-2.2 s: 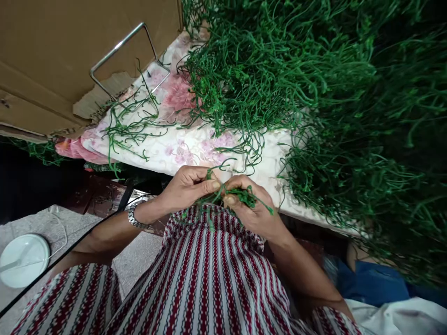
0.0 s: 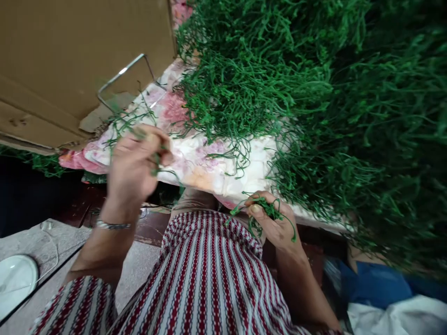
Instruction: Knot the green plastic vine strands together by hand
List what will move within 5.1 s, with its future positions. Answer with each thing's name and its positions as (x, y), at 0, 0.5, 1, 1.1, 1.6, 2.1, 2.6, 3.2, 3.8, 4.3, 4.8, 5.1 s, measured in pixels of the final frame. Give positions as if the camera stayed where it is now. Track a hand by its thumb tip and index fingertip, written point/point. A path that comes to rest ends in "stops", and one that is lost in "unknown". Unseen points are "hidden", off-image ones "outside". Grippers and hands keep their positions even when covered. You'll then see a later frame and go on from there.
small bundle of green plastic vine strands: (265, 208) (372, 252) hidden hidden hidden hidden hidden hidden hidden hidden hidden hidden
tangled clump of green plastic vine strands: hidden hidden hidden hidden (341, 186) (302, 195) hidden hidden (229, 150) (214, 156) (214, 177) (220, 184)
right hand: (251, 205)/(247, 207) (347, 238)/(341, 234) (343, 173)/(378, 147) (334, 177)/(367, 149) (354, 207)/(400, 178) (360, 207)/(354, 193) (356, 218)/(381, 196) (269, 180)/(264, 170) (260, 151)/(255, 151) (257, 162)/(247, 152) (249, 189)/(235, 183) (262, 214)/(240, 213)

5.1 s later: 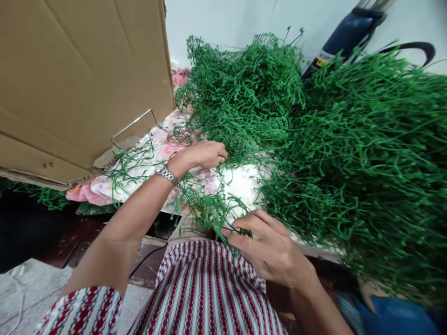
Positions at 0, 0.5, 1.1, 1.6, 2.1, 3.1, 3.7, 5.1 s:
tangled clump of green plastic vine strands: (211, 210) (227, 265) (245, 266) (224, 206) (233, 203) (232, 220) (229, 218) (225, 226)
left hand: (221, 159)/(225, 166) (216, 159)/(225, 162) (205, 171)/(213, 172) (193, 185)/(213, 178) (238, 213)/(241, 208) (228, 227)/(237, 221) (220, 214)/(228, 213) (219, 220)/(227, 221)
right hand: (247, 237)/(228, 238) (275, 284)/(252, 281) (323, 271)/(300, 262) (275, 185)/(261, 179) (259, 199)/(242, 187) (244, 224)/(240, 214) (234, 233)/(238, 201) (230, 232)/(228, 202)

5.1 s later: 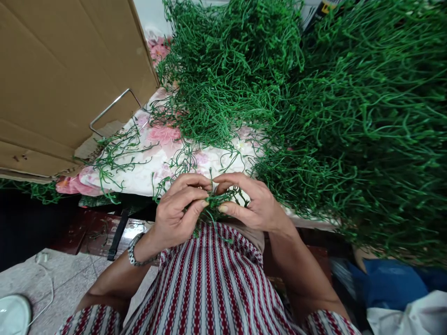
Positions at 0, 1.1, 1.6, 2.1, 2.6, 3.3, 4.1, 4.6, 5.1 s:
tangled clump of green plastic vine strands: (215, 205) (214, 207) (218, 217) (220, 228) (211, 231) (215, 222) (213, 216) (217, 217) (213, 230)
left hand: (206, 199)/(213, 199) (209, 199)/(218, 199) (221, 204)/(223, 206) (225, 217)/(226, 213) (219, 226)/(201, 237) (217, 206)/(214, 215) (216, 205)/(226, 204) (216, 203)/(223, 194) (222, 214)/(207, 224)
right hand: (217, 210)/(214, 180) (223, 201)/(222, 193) (224, 207)/(227, 203) (225, 217)/(227, 211) (231, 232)/(234, 238) (220, 208)/(218, 205) (255, 195)/(245, 190) (216, 209)/(218, 202) (219, 220)/(221, 221)

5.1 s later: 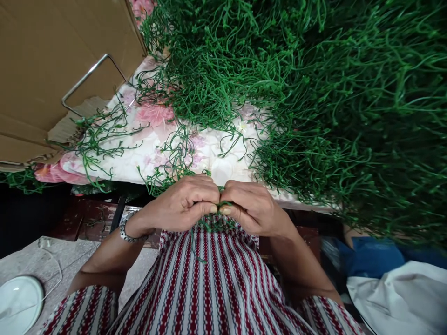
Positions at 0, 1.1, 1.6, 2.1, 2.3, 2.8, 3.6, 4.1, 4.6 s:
tangled clump of green plastic vine strands: (214, 220) (213, 217) (212, 211) (207, 184) (212, 182) (212, 187) (201, 182) (197, 182) (198, 179)
left hand: (224, 203)/(206, 214) (214, 197)/(204, 210) (212, 195)/(210, 204) (213, 162)/(220, 162) (218, 163)/(227, 160) (220, 159)/(224, 160) (201, 136)/(198, 145) (210, 143)/(214, 150) (198, 135)/(202, 138)
right hand: (221, 209)/(222, 210) (219, 201)/(222, 206) (259, 190)/(251, 192) (276, 147)/(270, 150) (230, 162)/(222, 156) (218, 175)/(222, 184) (258, 165)/(242, 168) (252, 144)/(239, 143) (221, 169)/(216, 168)

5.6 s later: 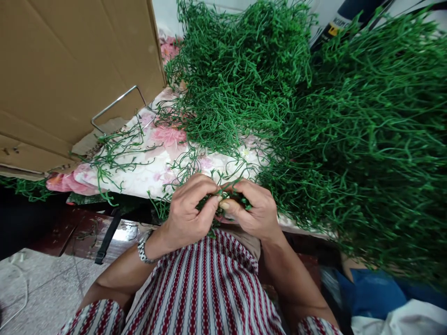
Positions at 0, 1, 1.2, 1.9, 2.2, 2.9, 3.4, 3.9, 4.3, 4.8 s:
tangled clump of green plastic vine strands: (217, 207) (214, 223) (212, 233) (204, 231) (213, 229) (204, 256) (201, 223) (211, 227) (206, 224) (205, 216)
left hand: (217, 197)/(224, 197) (219, 210)/(205, 224) (220, 224)/(200, 232) (214, 224)/(205, 229) (210, 211)/(206, 220) (211, 256)/(200, 270) (196, 192)/(195, 188) (212, 193)/(208, 190) (214, 186)/(210, 189) (220, 184)/(214, 192)
right hand: (221, 202)/(220, 192) (225, 214)/(229, 220) (222, 227)/(229, 231) (217, 228)/(219, 227) (216, 218)/(224, 217) (225, 266)/(231, 265) (370, 176)/(359, 177) (336, 187)/(351, 163) (332, 178)/(330, 177) (261, 204)/(259, 187)

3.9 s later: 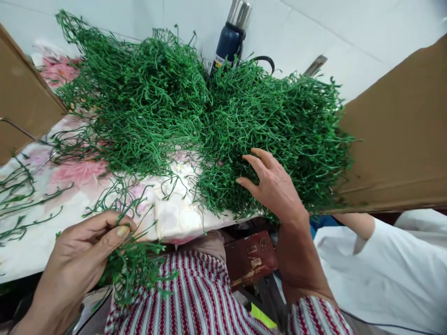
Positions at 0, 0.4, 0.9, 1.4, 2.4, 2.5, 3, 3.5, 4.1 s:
tangled clump of green plastic vine strands: (136, 265) (127, 266) (124, 256) (127, 251) (134, 247) (136, 257) (133, 264) (133, 266) (123, 276)
left hand: (131, 225)/(130, 221) (131, 216)/(128, 222) (135, 212)/(134, 222) (132, 216)/(134, 218) (138, 225)/(135, 229) (137, 226)/(134, 229) (144, 236)/(140, 244) (145, 243)/(131, 263) (136, 252)/(127, 270)
right hand: (241, 177)/(243, 157) (239, 170)/(240, 169) (185, 216)/(175, 201) (138, 238)/(134, 213) (137, 235)/(132, 219) (140, 234)/(138, 223) (148, 232)/(148, 232) (146, 246)/(158, 246) (145, 249)/(148, 256)

